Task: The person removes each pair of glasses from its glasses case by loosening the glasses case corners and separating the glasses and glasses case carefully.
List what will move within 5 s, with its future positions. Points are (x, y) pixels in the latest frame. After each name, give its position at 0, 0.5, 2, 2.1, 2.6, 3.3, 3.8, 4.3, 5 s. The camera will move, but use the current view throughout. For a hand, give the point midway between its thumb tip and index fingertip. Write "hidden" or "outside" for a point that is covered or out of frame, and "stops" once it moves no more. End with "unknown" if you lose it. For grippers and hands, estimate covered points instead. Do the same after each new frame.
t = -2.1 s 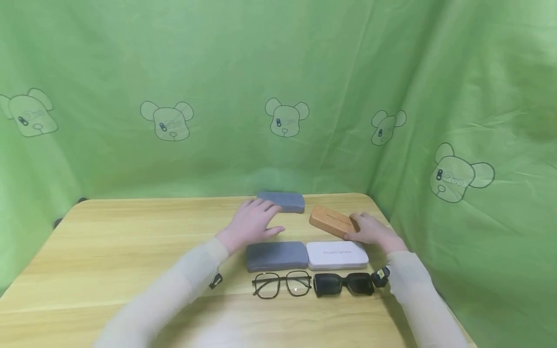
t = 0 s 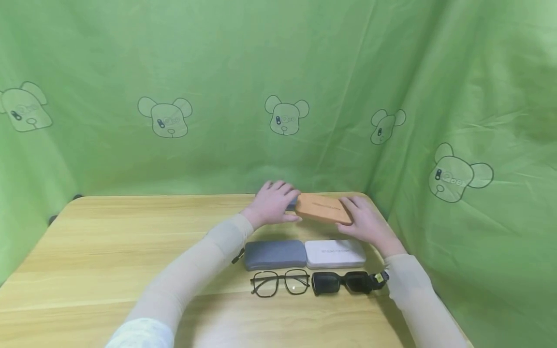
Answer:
orange glasses case: (324, 209) (315, 209) (272, 215) (269, 216) (254, 221) (235, 228) (220, 234) (209, 242) (212, 255)
left hand: (314, 204) (311, 205) (272, 213) (269, 214) (254, 220) (235, 226) (222, 233) (210, 241) (208, 252)
right hand: (351, 210) (342, 209) (301, 215) (299, 215) (284, 219) (267, 225) (254, 231) (242, 240) (239, 251)

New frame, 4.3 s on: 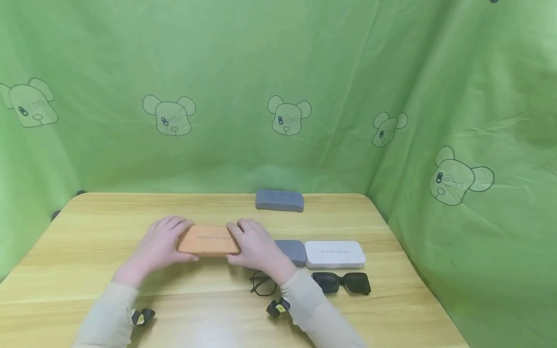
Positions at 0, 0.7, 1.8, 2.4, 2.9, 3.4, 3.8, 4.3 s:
orange glasses case: (210, 240) (212, 252) (212, 256) stops
left hand: (211, 239) (209, 249) (210, 254) (202, 246) (204, 248) (207, 254) stops
right hand: (242, 239) (239, 249) (240, 252) (234, 243) (224, 248) (228, 254) stops

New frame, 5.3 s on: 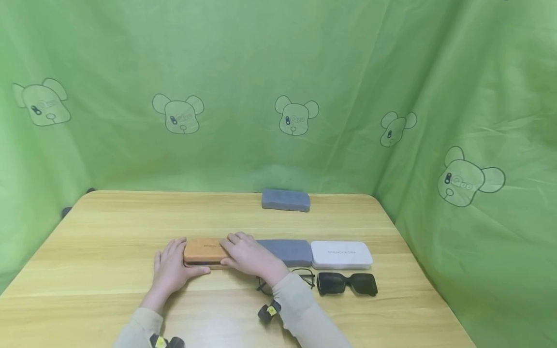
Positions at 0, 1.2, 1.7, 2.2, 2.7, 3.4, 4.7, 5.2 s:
right hand: (236, 251) (236, 245) (236, 244) (236, 242) (235, 241) (236, 239) (237, 232) (237, 231)

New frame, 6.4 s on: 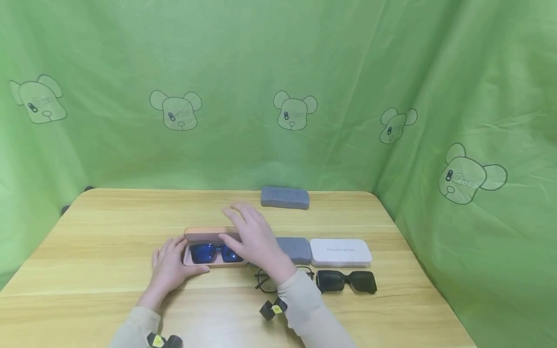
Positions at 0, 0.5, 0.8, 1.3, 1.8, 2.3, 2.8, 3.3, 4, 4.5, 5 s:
right hand: (236, 221) (225, 240) (223, 248) (228, 252) (230, 248) (235, 245) (236, 248) (235, 248) (228, 248) stops

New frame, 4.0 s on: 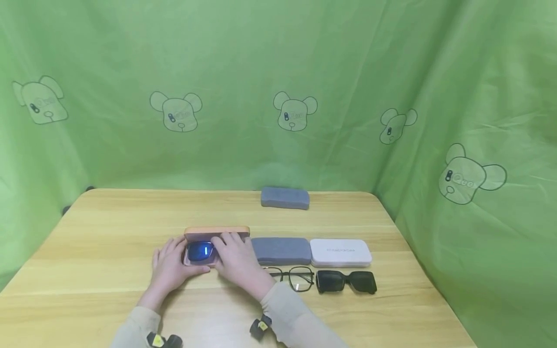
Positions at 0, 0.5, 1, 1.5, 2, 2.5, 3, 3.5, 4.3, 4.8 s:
blue-lens sunglasses: (215, 250) (214, 250) (214, 250) (218, 252) (218, 260) (219, 270) (222, 275) (222, 279) stops
right hand: (228, 248) (227, 248) (229, 248) (234, 249) (235, 258) (236, 268) (238, 273) (240, 276) stops

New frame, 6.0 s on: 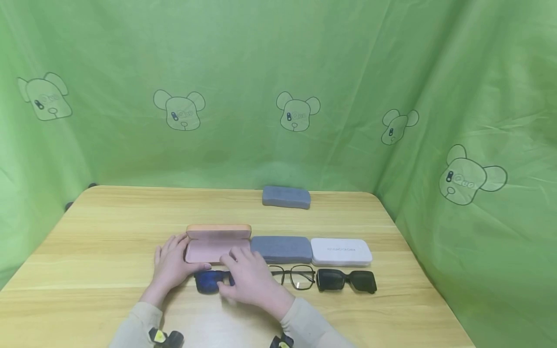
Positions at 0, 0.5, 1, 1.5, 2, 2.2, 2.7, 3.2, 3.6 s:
right hand: (236, 272) (236, 260) (235, 236) (233, 224) (233, 219) (234, 220) (233, 222) (229, 230) (228, 232)

